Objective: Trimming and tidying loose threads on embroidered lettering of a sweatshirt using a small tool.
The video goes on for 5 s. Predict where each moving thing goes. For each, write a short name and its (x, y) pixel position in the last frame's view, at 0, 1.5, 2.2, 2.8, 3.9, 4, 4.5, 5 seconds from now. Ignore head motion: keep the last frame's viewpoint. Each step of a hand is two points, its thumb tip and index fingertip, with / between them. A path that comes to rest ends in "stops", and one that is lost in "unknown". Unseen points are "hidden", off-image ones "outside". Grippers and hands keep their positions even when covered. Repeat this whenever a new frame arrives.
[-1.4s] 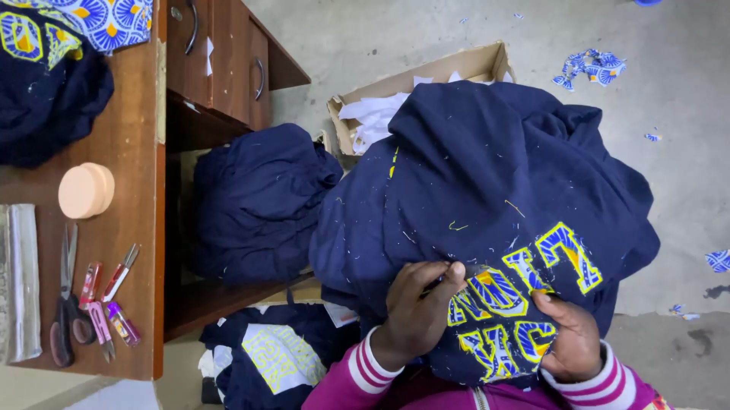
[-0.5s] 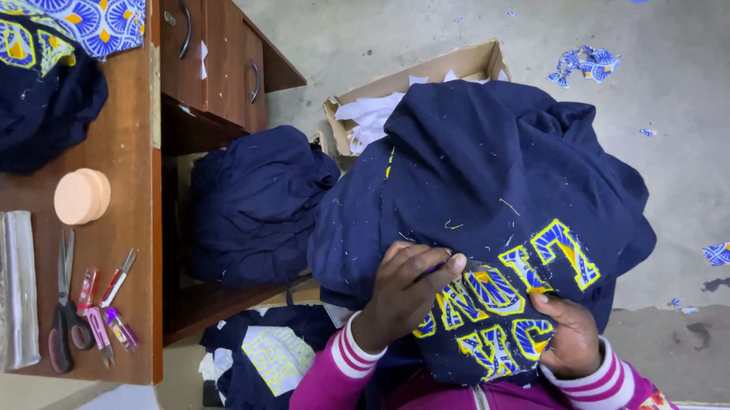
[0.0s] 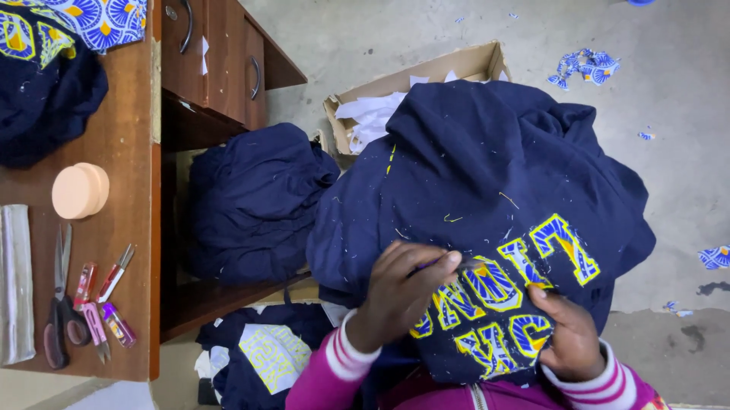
small purple thread snips: (454, 266) (468, 317) (468, 317) (472, 313) stops
left hand: (450, 273)/(456, 257) (469, 327)/(466, 299) (468, 329)/(467, 300) (472, 326)/(469, 300) (469, 325)/(468, 301) stops
right hand: (516, 340)/(531, 288) (516, 323)/(532, 294) (517, 322)/(533, 293) (519, 320)/(534, 297) (523, 317)/(536, 299) (521, 318)/(536, 299) (518, 323)/(537, 300) (526, 318)/(538, 302)

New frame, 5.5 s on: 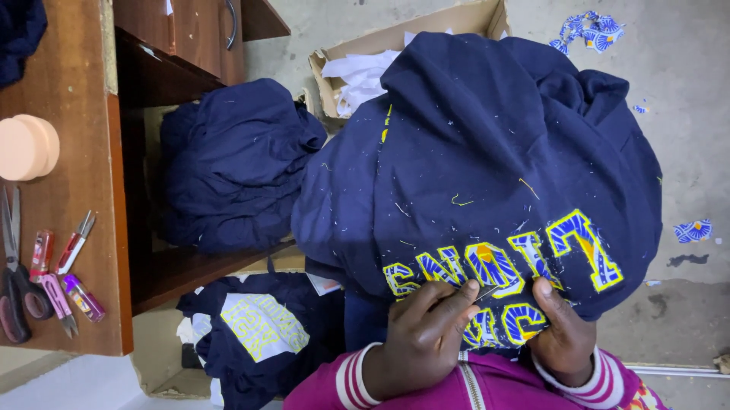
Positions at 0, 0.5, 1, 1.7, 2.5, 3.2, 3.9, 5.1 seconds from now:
navy sweatshirt with LIONS lettering: (479, 194) (479, 193) (480, 192) (478, 194) (480, 197) (477, 193) (477, 195) (472, 210)
small purple thread snips: (478, 295) (479, 299) (480, 298) (483, 299) (479, 305) (433, 306) (444, 302) (457, 309)
left hand: (469, 304)/(473, 282) (471, 307)/(474, 285) (474, 304)/(476, 286) (476, 304)/(479, 286) (481, 322)/(477, 291) (445, 316)/(426, 292) (455, 315)/(431, 290) (468, 316)/(447, 294)
right hand: (521, 298)/(542, 283) (521, 301)/(541, 284) (514, 304)/(538, 287) (526, 300)/(535, 290) (527, 299)/(534, 283) (477, 301)/(487, 279) (477, 310)/(486, 293) unknown

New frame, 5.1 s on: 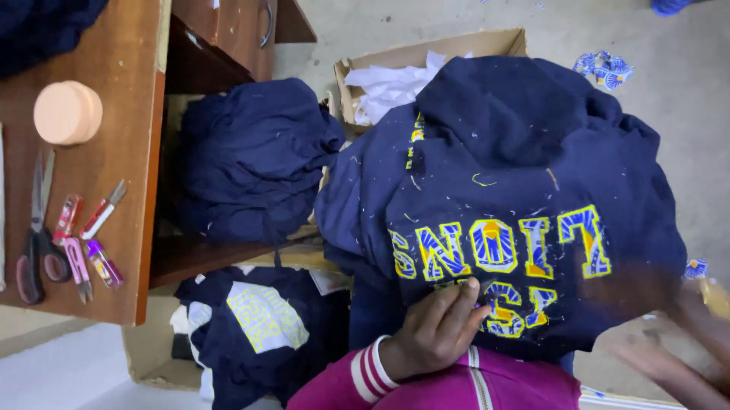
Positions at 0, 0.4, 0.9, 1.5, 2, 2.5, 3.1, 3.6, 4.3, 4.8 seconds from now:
small purple thread snips: (479, 302) (447, 328) (449, 310) (451, 287) (458, 279) (466, 281) (468, 285) (471, 288) (481, 291) (486, 294)
left hand: (488, 311)/(472, 286) (455, 342)/(443, 316) (410, 361)/(392, 336) (455, 293)/(449, 271) (455, 291)/(451, 272) (464, 295)/(464, 274) (468, 300)/(468, 280) (469, 298)/(471, 279) (478, 300)/(482, 280) (482, 307)/(483, 284)

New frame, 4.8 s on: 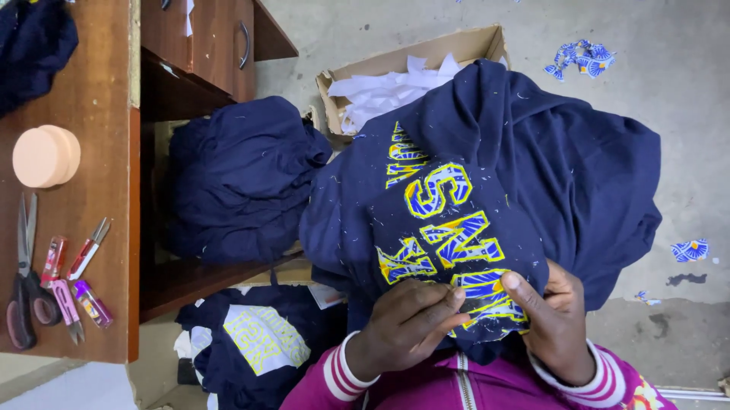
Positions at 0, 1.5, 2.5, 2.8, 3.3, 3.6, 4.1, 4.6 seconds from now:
small purple thread snips: (465, 304) (473, 301) (447, 296) (438, 299) (445, 298) (447, 296) (446, 300) (450, 304)
left hand: (464, 317)/(461, 296) (471, 315)/(470, 295) (448, 310)/(436, 292) (436, 309)/(423, 295) (445, 310)/(436, 301) (445, 308)/(438, 299) (443, 312)/(436, 303) (449, 310)/(442, 303)
right hand: (506, 277)/(509, 293) (504, 277)/(499, 290) (503, 273)/(482, 253) (505, 270)/(484, 250) (513, 268)/(485, 252) (514, 268)/(490, 255) (508, 278)/(485, 257) (507, 282)/(483, 269)

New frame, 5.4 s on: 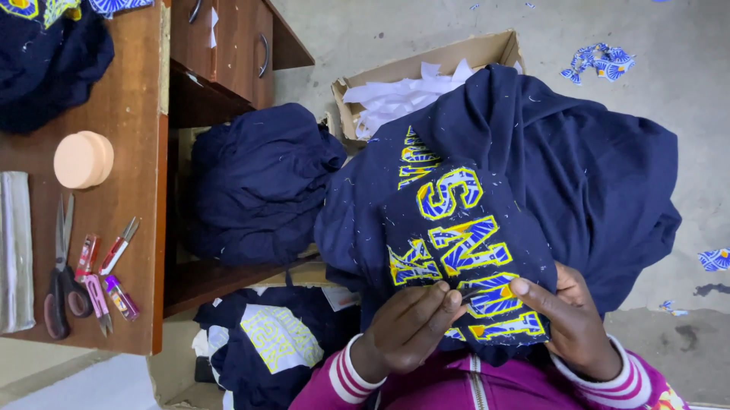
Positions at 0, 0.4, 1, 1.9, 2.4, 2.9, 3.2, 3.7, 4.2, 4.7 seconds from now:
small purple thread snips: (464, 300) (467, 301) (448, 286) (472, 306) (476, 307) stops
left hand: (464, 309)/(456, 298) (465, 312)/(461, 299) (448, 300)/(438, 283) (468, 318)/(466, 306) (472, 319)/(470, 305) (472, 322)/(471, 306) (458, 331)/(473, 306) (461, 326)/(473, 307) (467, 323)/(474, 305) (467, 324)/(475, 306)
right hand: (514, 287)/(494, 271) (515, 287)/(496, 272) (487, 304)/(505, 276) (512, 302)/(507, 295) (520, 301)/(515, 296) (528, 303)/(522, 299) (527, 303)/(522, 298) (533, 305)/(527, 303) (530, 307)/(524, 304) (539, 300)/(530, 300)

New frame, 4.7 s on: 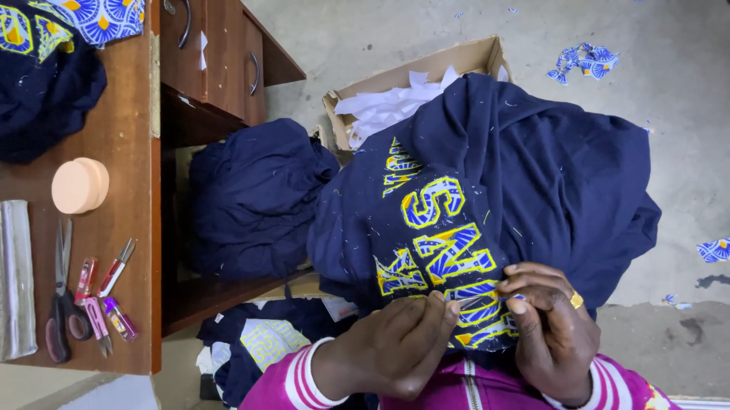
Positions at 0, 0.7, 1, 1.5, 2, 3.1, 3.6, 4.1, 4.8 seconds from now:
small purple thread snips: (461, 307) (464, 305) (462, 304) (463, 288) (466, 291) (479, 282) (469, 274) (460, 319) (459, 303)
small blue and orange fabric scrap: hidden hidden hidden (519, 305) (505, 310) (522, 302) (514, 295) (552, 250) hidden
left hand: (449, 327)/(456, 309) (448, 332)/(459, 306) (449, 329)/(458, 305) (448, 308)/(463, 293) (447, 307)/(464, 295) (453, 278)/(478, 279) (455, 278)/(480, 281) (463, 329)/(462, 309) (467, 312)/(463, 302)
right hand: (518, 301)/(511, 301) (523, 304)/(512, 302) (530, 306)/(518, 302) (527, 311)/(521, 305) (513, 325)/(515, 321) (536, 308)/(533, 304) (536, 308)/(532, 303) (611, 263)/(551, 254) (508, 273)/(487, 262)

